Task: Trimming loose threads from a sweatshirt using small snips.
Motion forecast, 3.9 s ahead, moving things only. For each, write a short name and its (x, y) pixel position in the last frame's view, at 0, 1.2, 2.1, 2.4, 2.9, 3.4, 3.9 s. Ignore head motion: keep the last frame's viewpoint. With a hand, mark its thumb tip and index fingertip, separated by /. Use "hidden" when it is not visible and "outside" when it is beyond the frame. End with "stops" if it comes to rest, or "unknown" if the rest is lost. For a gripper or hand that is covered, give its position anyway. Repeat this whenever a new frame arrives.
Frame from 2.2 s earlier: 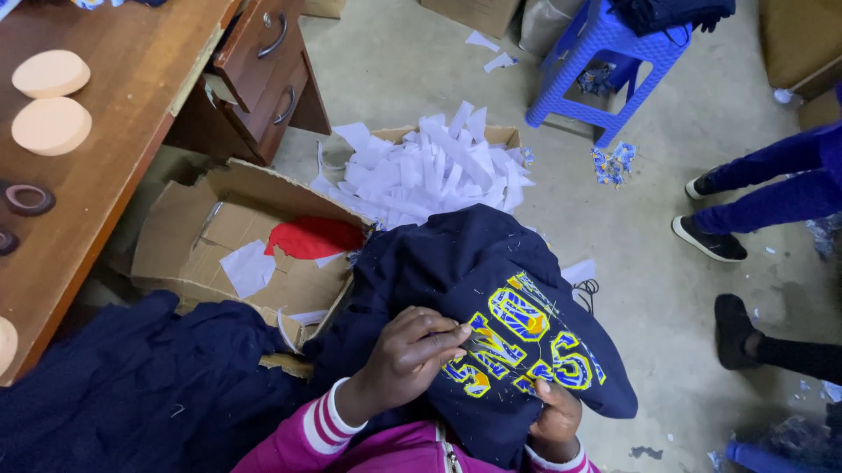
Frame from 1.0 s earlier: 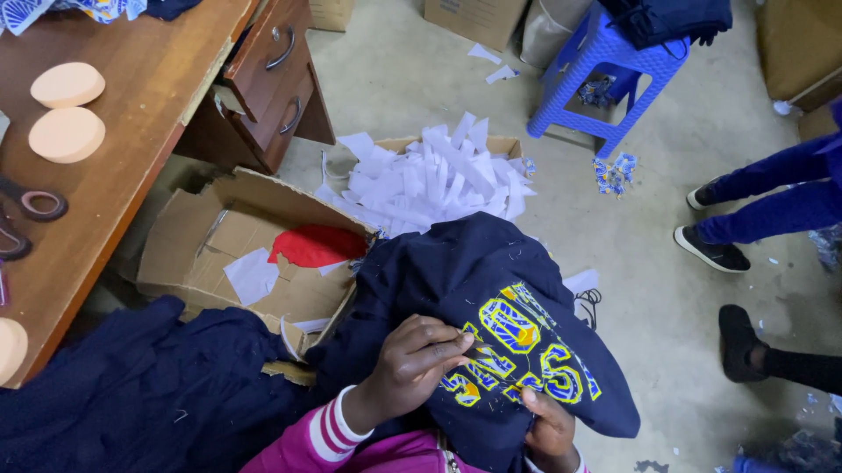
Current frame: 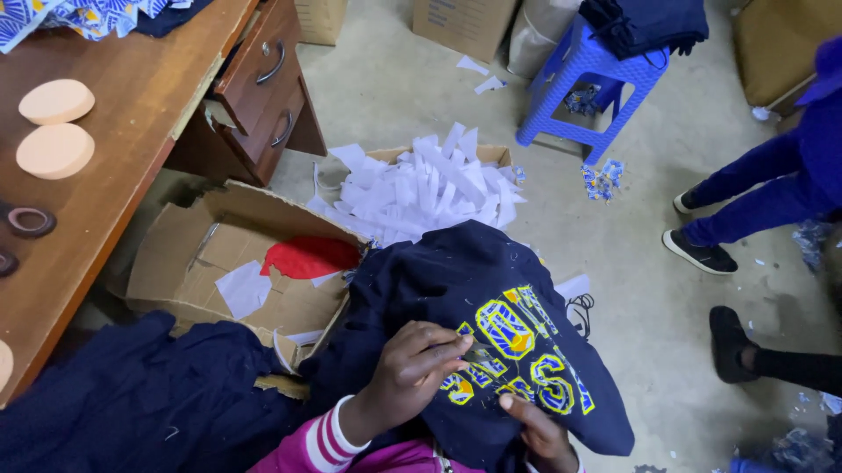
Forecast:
left hand: (462, 363)/(469, 339) (467, 356)/(472, 330) (474, 367)/(476, 343) (485, 381)/(482, 351) (483, 377)/(475, 347) (480, 373)/(480, 353) (467, 369)/(459, 343)
right hand: (506, 405)/(499, 381) (493, 404)/(500, 351) (507, 388)/(505, 354) (504, 387)/(501, 356) (497, 390)/(496, 360) (495, 387)/(491, 360) (503, 389)/(503, 350)

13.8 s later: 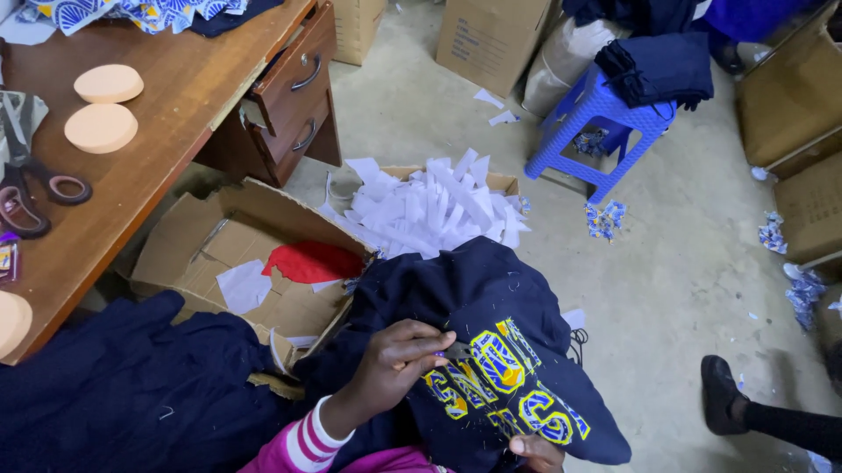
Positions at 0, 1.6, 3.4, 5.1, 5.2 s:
small purple thread snips: (450, 352) (441, 347) (441, 348) (465, 348) (467, 349)
left hand: (442, 361)/(455, 337) (442, 361)/(458, 341) (446, 357)/(460, 335) (452, 355)/(471, 338) (454, 352)/(473, 341)

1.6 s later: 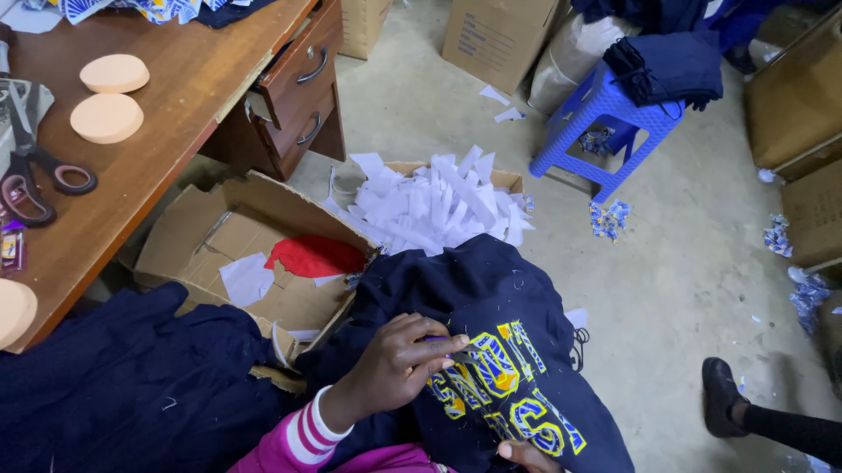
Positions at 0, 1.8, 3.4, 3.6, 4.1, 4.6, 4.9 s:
small purple thread snips: (447, 348) (447, 349) (471, 350) (473, 351) (475, 357) (480, 372) (474, 357)
left hand: (447, 362)/(465, 343) (451, 358)/(466, 337) (458, 356)/(477, 340) (460, 353)/(479, 343) (463, 363)/(483, 344) (474, 376)/(493, 357) (465, 367)/(483, 343)

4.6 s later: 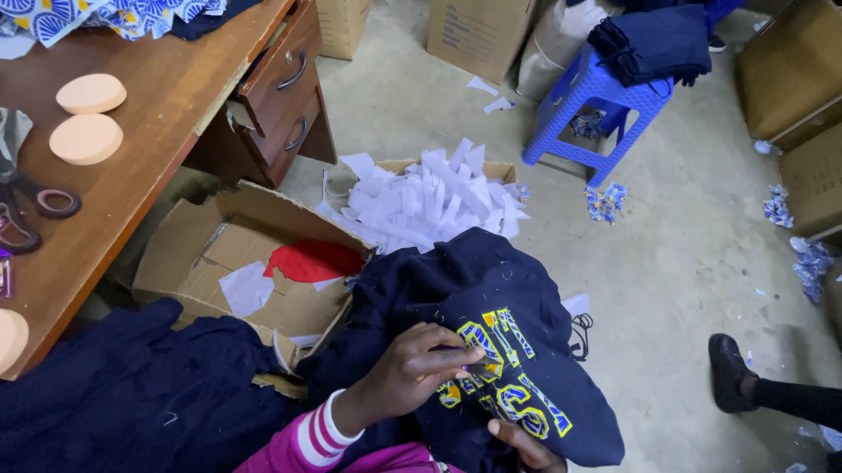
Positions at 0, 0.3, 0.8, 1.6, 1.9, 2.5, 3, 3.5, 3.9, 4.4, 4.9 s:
small purple thread snips: (470, 368) (463, 353) (468, 352) (483, 374) (472, 354) (476, 368) (480, 374) (481, 381) (446, 357) (473, 378) (479, 406)
left hand: (465, 373)/(481, 352) (456, 364)/(470, 339) (462, 364)/(475, 337) (472, 386)/(485, 358) (459, 366)/(467, 337) (464, 381)/(480, 356) (475, 393)/(478, 365) (472, 393)/(482, 369) (448, 375)/(451, 342) (462, 387)/(478, 364) (473, 417)/(478, 387)
right hand: (494, 428)/(501, 397) (495, 418)/(495, 392) (490, 415)/(486, 386) (496, 409)/(494, 390) (497, 404)/(512, 373) (525, 371)/(502, 355) (525, 372)/(502, 354) (525, 375)/(503, 359) (536, 379)/(511, 362) (534, 376)/(512, 359) (547, 372)/(523, 356)

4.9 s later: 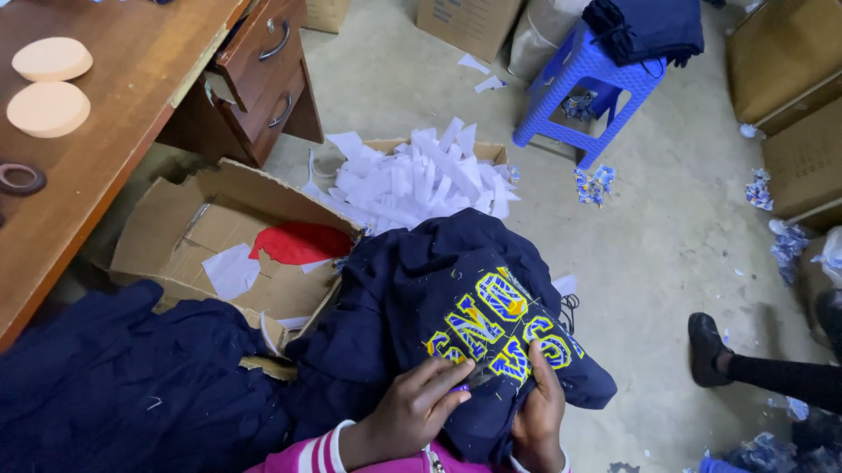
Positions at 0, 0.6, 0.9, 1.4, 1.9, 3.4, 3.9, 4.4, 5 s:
small purple thread snips: (471, 381) (465, 361) (469, 379) (468, 369) (476, 371) (476, 374) (473, 365) (431, 341) (492, 361)
left hand: (464, 392)/(470, 362) (464, 380)/(464, 346) (464, 392)/(470, 362) (464, 384)/(467, 351) (470, 385)/(473, 359) (473, 391)/(475, 361) (468, 386)/(473, 357) (451, 348)/(457, 305) (485, 377)/(492, 344)
right hand: (537, 347)/(514, 331) (542, 347)/(517, 327) (550, 346)/(522, 322) (552, 351)/(524, 328) (552, 357)/(522, 331) (546, 360)/(522, 340) (537, 363)/(511, 350) (509, 366)/(499, 343) (503, 385)/(504, 370)

